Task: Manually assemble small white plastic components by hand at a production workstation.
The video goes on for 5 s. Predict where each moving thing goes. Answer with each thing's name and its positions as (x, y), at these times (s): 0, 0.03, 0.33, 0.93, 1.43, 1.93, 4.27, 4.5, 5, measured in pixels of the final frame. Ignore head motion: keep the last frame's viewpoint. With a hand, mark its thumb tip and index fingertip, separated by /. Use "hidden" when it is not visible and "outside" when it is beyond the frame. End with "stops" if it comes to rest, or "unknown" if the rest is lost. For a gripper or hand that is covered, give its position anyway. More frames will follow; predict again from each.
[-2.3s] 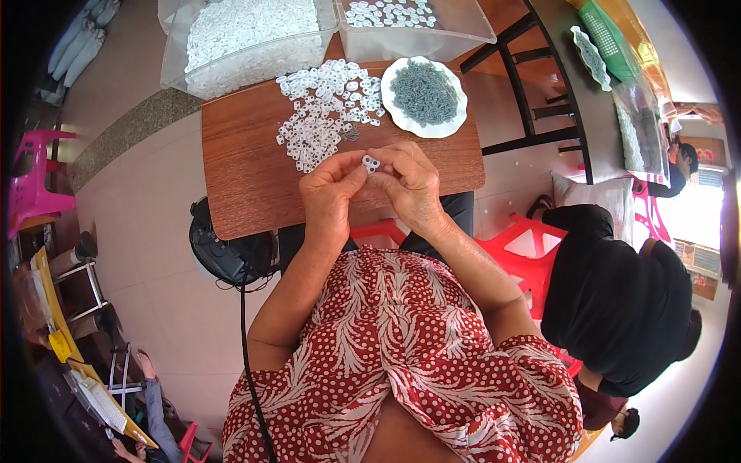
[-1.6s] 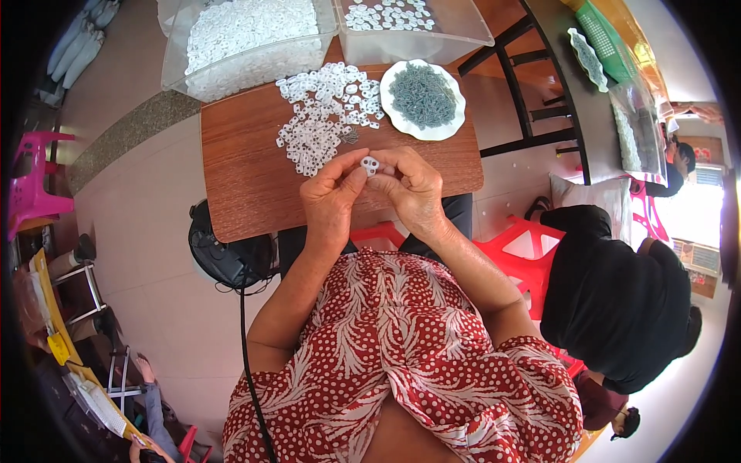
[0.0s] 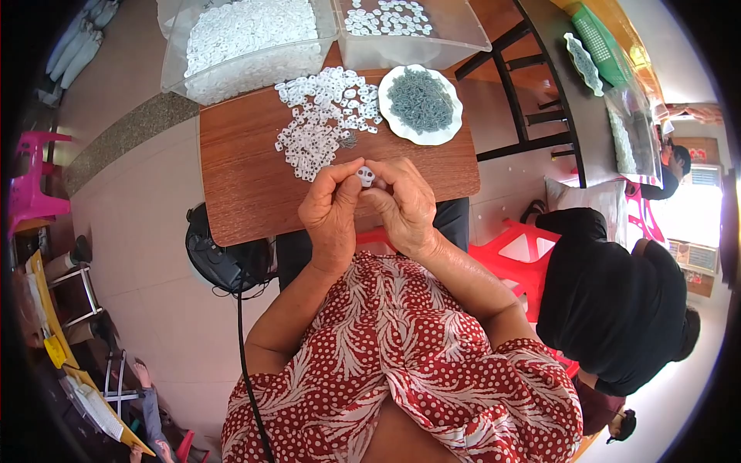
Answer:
left hand: (360, 178)/(361, 163) (360, 178)/(361, 162) (363, 180)/(363, 156) (363, 184)/(361, 161) (364, 185)/(362, 165) (347, 190)/(348, 177) (290, 166)/(286, 161) (287, 165)/(280, 164) (293, 166)/(289, 164)
right hand: (368, 187)/(374, 164) (369, 187)/(373, 163) (372, 184)/(376, 164) (370, 183)/(377, 159) (367, 185)/(374, 166) (372, 195)/(372, 188) (368, 136)/(362, 129) (361, 133)/(356, 129) (368, 145)/(362, 140)

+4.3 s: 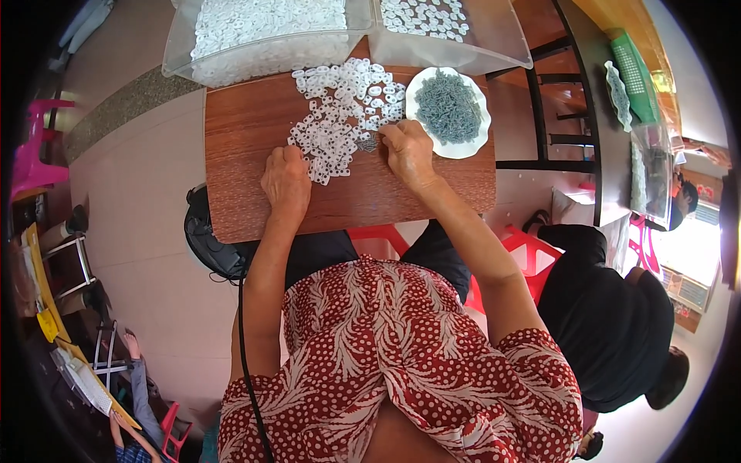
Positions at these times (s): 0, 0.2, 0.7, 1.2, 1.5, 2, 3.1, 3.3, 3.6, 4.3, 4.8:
small white square plastic piece: hidden hidden (306, 163) (328, 180) (330, 182) (334, 185) (361, 176) (366, 178) (371, 182) (382, 194) (380, 194)
thin metal pin: hidden hidden hidden hidden hidden hidden (369, 171) (372, 175) (376, 184) (389, 195) (387, 195)
left hand: (303, 162)/(298, 157) (299, 161)/(292, 160) (306, 166)/(303, 163) (324, 178)/(325, 173) (326, 181)/(329, 176) (331, 182)/(333, 180) (358, 175)/(359, 169) (364, 177)/(366, 170) (368, 181)/(369, 171) (381, 196)/(383, 193) (380, 201)/(379, 197)
right hand: (389, 139)/(384, 131) (382, 134)/(377, 129) (388, 148)/(383, 143) (376, 156)/(374, 152) (380, 155)/(380, 149) (380, 154)/(382, 153) (374, 169)/(374, 161) (374, 178)/(374, 169) (382, 189)/(382, 181) (395, 198)/(396, 188) (390, 200)/(393, 189)

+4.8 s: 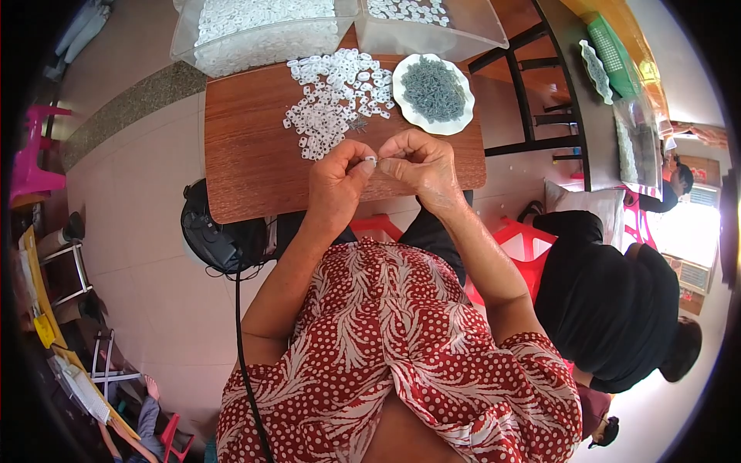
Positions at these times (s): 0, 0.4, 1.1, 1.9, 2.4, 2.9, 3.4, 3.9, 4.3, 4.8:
left hand: (372, 166)/(371, 162) (367, 167)/(368, 163) (364, 163)/(366, 159) stops
right hand: (382, 164)/(384, 154) (378, 166)/(378, 158) (379, 160)/(377, 156) (374, 164)/(378, 161) (373, 161)/(369, 154) (371, 161)/(369, 157) (374, 161)/(372, 151) (372, 163)/(371, 146) (372, 157)/(370, 148) (373, 157)/(370, 153)

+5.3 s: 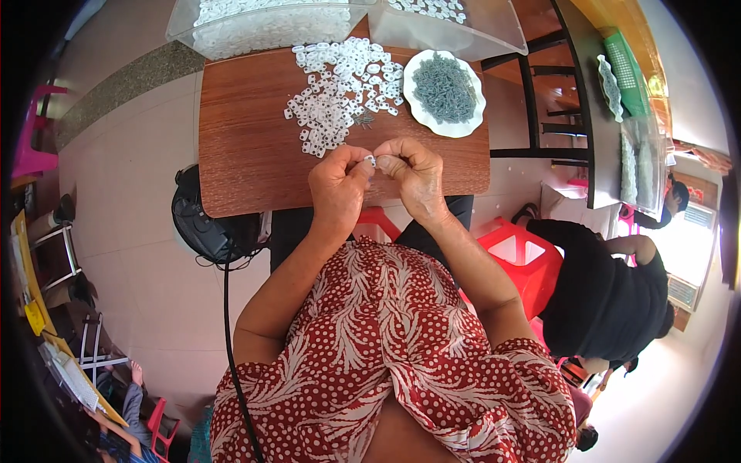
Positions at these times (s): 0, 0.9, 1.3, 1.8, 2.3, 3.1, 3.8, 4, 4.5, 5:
small white square plastic piece: (370, 160) (371, 161) (371, 164) (371, 162) (388, 165) (397, 168) (409, 174) (411, 182) (410, 182) (405, 173)
thin metal pin: (377, 159) (378, 161) (378, 163) (378, 162) (397, 163) (405, 167) (426, 179) (428, 180) (427, 183) hidden
left hand: (370, 161)/(372, 157) (370, 163)/(373, 160) (370, 166)/(372, 164) (369, 162)/(372, 159) (386, 163)/(391, 165) (396, 165)/(399, 168) (399, 169)/(411, 167) stops
right hand: (379, 161)/(378, 156) (381, 162)/(379, 159) (382, 165)/(383, 162) (383, 163)/(379, 156) (402, 160)/(401, 150) (414, 168)/(411, 160) (433, 182)/(434, 170) (437, 182)/(438, 171) (435, 189)/(437, 178) (420, 197)/(421, 181)

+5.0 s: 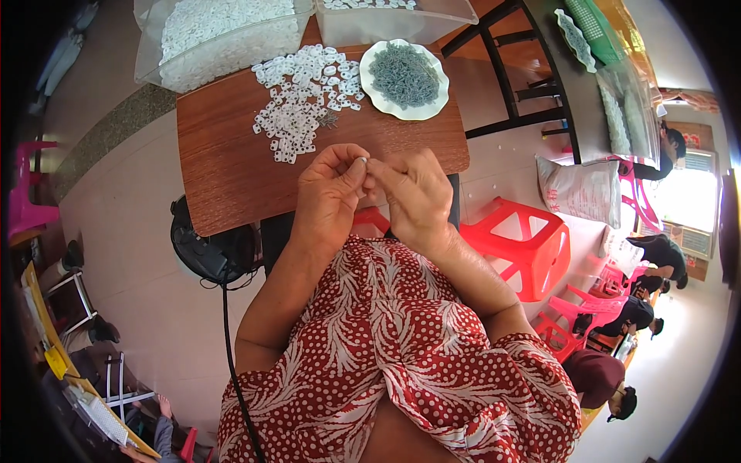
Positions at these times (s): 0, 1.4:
small white square plastic piece: (362, 160) (381, 167)
left hand: (359, 161)/(365, 154) (379, 169)/(372, 147)
right hand: (382, 180)/(376, 163) (399, 172)/(402, 150)

